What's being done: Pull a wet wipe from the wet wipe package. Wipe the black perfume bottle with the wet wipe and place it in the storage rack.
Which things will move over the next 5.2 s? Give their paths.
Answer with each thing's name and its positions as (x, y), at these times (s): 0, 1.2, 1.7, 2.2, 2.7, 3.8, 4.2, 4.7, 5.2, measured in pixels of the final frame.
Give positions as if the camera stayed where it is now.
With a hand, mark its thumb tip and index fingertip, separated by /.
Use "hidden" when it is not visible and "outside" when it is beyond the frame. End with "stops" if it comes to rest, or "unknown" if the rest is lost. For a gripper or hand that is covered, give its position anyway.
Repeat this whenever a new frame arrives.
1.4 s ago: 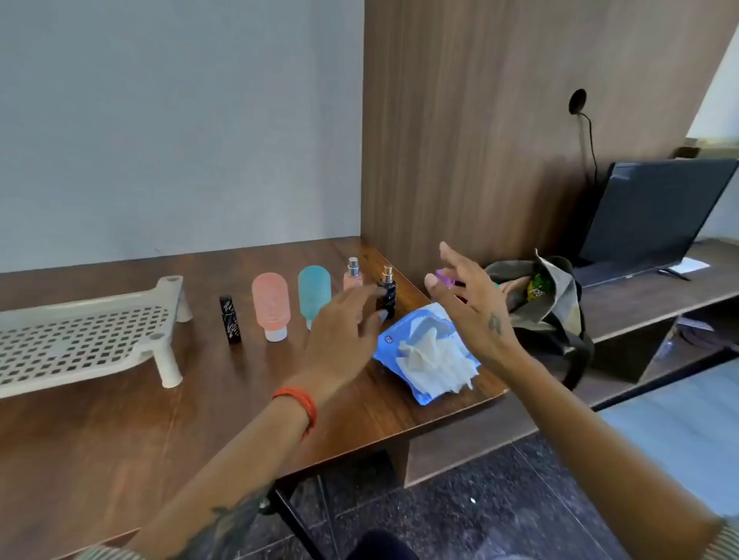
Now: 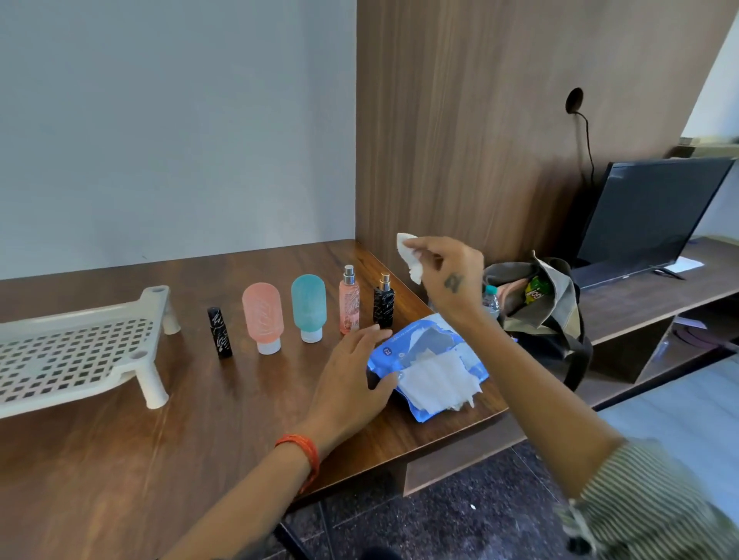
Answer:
white wet wipe: (410, 255) (321, 329) (319, 345) (311, 357) (307, 348) (290, 371) (305, 365) (291, 379) (312, 375)
black perfume bottle with gold sprayer: (383, 304) (315, 372) (298, 372) (297, 370) (302, 379) (294, 376) stops
left hand: (395, 367)/(390, 325) (306, 345)/(307, 322) (298, 341)/(294, 314) (294, 341)/(303, 326) (293, 341)/(297, 319) (286, 336)/(298, 325) stops
right hand: (426, 251)/(411, 242) (317, 325)/(309, 320) (333, 330)/(336, 306) (317, 351)/(308, 340) (313, 354)/(305, 348) (307, 376)/(291, 374) (322, 372)/(306, 367) (312, 387)/(297, 385) (325, 383)/(312, 384)

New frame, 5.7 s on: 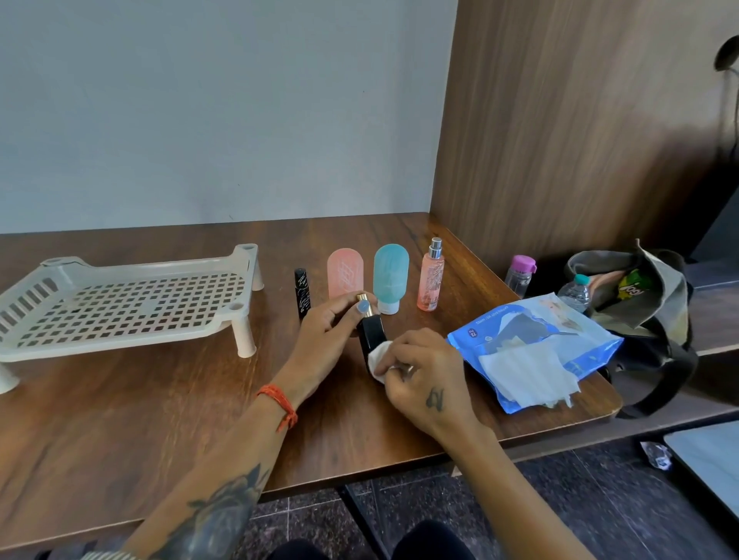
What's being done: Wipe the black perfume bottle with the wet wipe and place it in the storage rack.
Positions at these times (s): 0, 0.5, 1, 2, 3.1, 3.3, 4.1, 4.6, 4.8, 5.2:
white wet wipe: (380, 360) (390, 334) (375, 321) (388, 318) (380, 337) (391, 329) (375, 369) (381, 358) (374, 370) (382, 364)
right hand: (394, 363)/(380, 367) (404, 342)/(390, 339) (386, 339)/(375, 322) (399, 333)/(387, 313) (388, 344)/(377, 334) (394, 337)/(385, 323) (380, 370)/(372, 375) (391, 367)/(379, 371) (385, 377)/(371, 383) (394, 371)/(383, 377)

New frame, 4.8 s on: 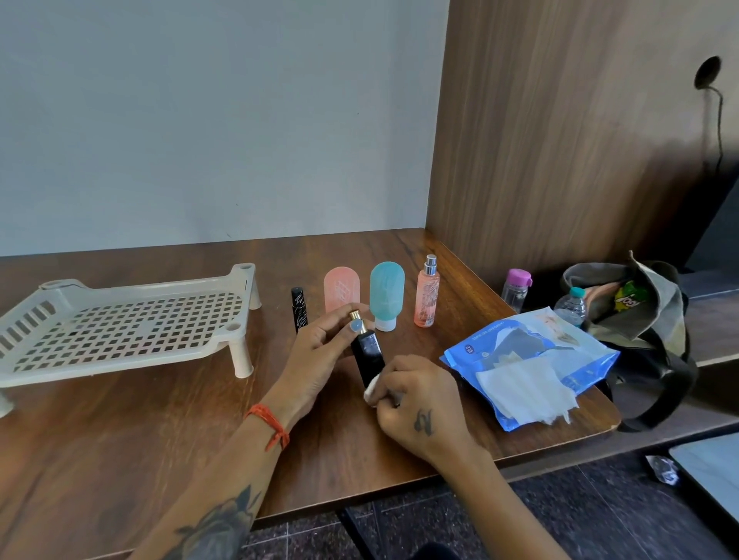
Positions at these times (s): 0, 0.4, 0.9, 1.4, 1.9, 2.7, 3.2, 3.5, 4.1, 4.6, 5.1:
white wet wipe: (372, 389) (380, 383) (376, 370) (371, 359) (373, 373) (384, 346) (381, 352) (383, 354) (386, 339) (380, 338) (380, 341)
black perfume bottle with gold sprayer: (367, 353) (367, 355) (366, 353) (367, 359) (367, 352) (370, 360) (369, 363) (365, 371) (373, 360) stops
right hand: (383, 396)/(369, 402) (392, 389)/(381, 396) (386, 383)/(371, 374) (391, 368)/(370, 358) (387, 381)/(371, 378) (395, 352)/(384, 324) (389, 349)/(374, 329) (385, 357)/(373, 336) (398, 349)/(386, 327) (386, 352)/(375, 335) (388, 350)/(383, 327)

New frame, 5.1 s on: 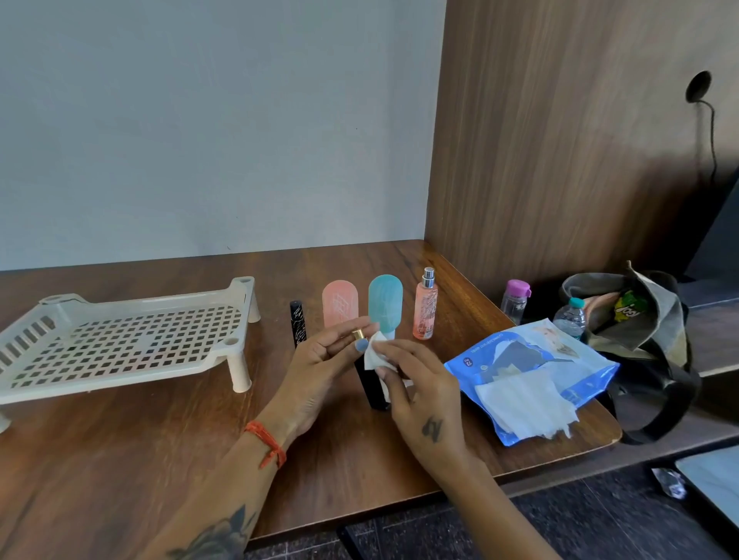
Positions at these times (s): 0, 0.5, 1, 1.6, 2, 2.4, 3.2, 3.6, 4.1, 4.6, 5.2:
white wet wipe: (378, 354) (374, 357) (380, 359) (381, 355) (375, 375) (375, 384) (383, 363) (379, 345) (380, 348) stops
right hand: (386, 364)/(380, 340) (384, 363)/(376, 356) (388, 366)/(381, 354) (395, 363)/(382, 349) (386, 376)/(374, 369) (391, 383)/(378, 385) (399, 369)/(385, 366) (396, 363)/(381, 337) (397, 362)/(380, 335) (401, 361)/(381, 339) (401, 368)/(379, 346)

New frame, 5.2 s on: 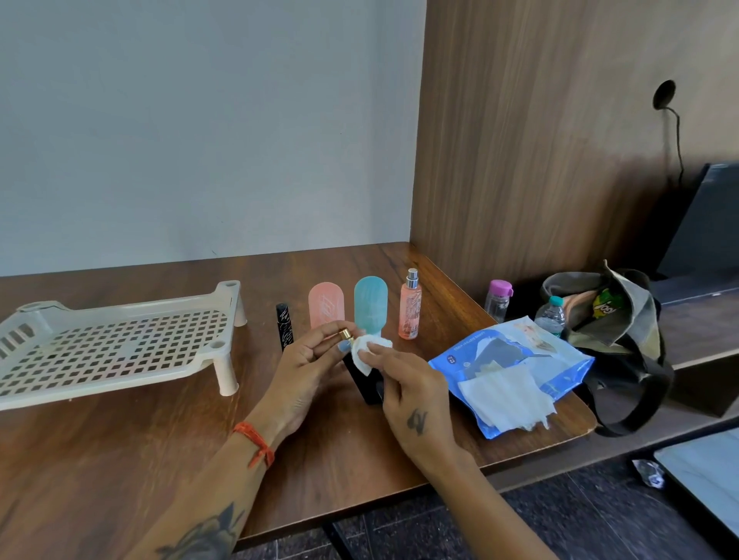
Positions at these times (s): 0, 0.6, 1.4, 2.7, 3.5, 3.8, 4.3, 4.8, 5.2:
white wet wipe: (368, 351) (364, 363) (378, 385) (376, 385) (394, 387) stops
black perfume bottle with gold sprayer: (363, 371) (361, 369) (354, 365) (354, 358) (343, 367) (342, 369) (328, 370) (198, 298) (201, 304)
left hand: (352, 344)/(357, 326) (353, 345)/(358, 327) (351, 345)/(351, 320) (336, 334)/(325, 310) (351, 336)/(333, 308) (348, 345)/(327, 299) (266, 310)/(269, 290) (162, 288)/(164, 278) (168, 288)/(170, 280)
right hand: (386, 367)/(365, 346) (377, 380)/(357, 369) (386, 403)/(370, 404) (381, 385)/(382, 371) (366, 326)/(350, 308) (349, 328)/(331, 316) (322, 329)/(329, 326) (195, 250)/(212, 252) (198, 269)/(212, 270)

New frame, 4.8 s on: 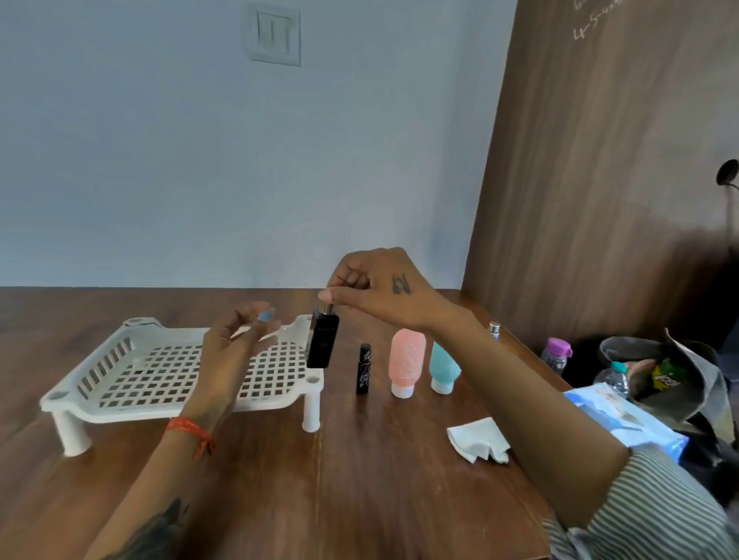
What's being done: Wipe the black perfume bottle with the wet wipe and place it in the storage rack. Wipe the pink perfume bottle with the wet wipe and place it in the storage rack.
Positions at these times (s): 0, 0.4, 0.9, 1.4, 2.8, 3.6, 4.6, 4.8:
white wet wipe: (478, 441) (478, 441) (478, 441) (478, 441) (450, 439) (484, 326) (427, 372) (433, 376)
black perfume bottle with gold sprayer: (322, 335) (305, 338) (300, 349) (299, 349) (307, 348) stops
pink perfume bottle with silver sprayer: (494, 333) (494, 333) (494, 333) (494, 333) (494, 333) (491, 361) (439, 419) (435, 417)
left hand: (268, 318)/(273, 309) (271, 319)/(272, 311) (266, 319)/(268, 313) (265, 321)/(268, 316) (436, 406)/(446, 387) (430, 403)/(431, 385) (426, 379)/(420, 343) (420, 377)/(419, 354)
right hand: (320, 289)/(330, 292) (302, 304)/(312, 305) (291, 316)/(300, 315) (288, 317)/(300, 318) (459, 428)/(446, 422) (489, 331)/(484, 317) (430, 358)/(431, 359) (440, 364)/(439, 359)

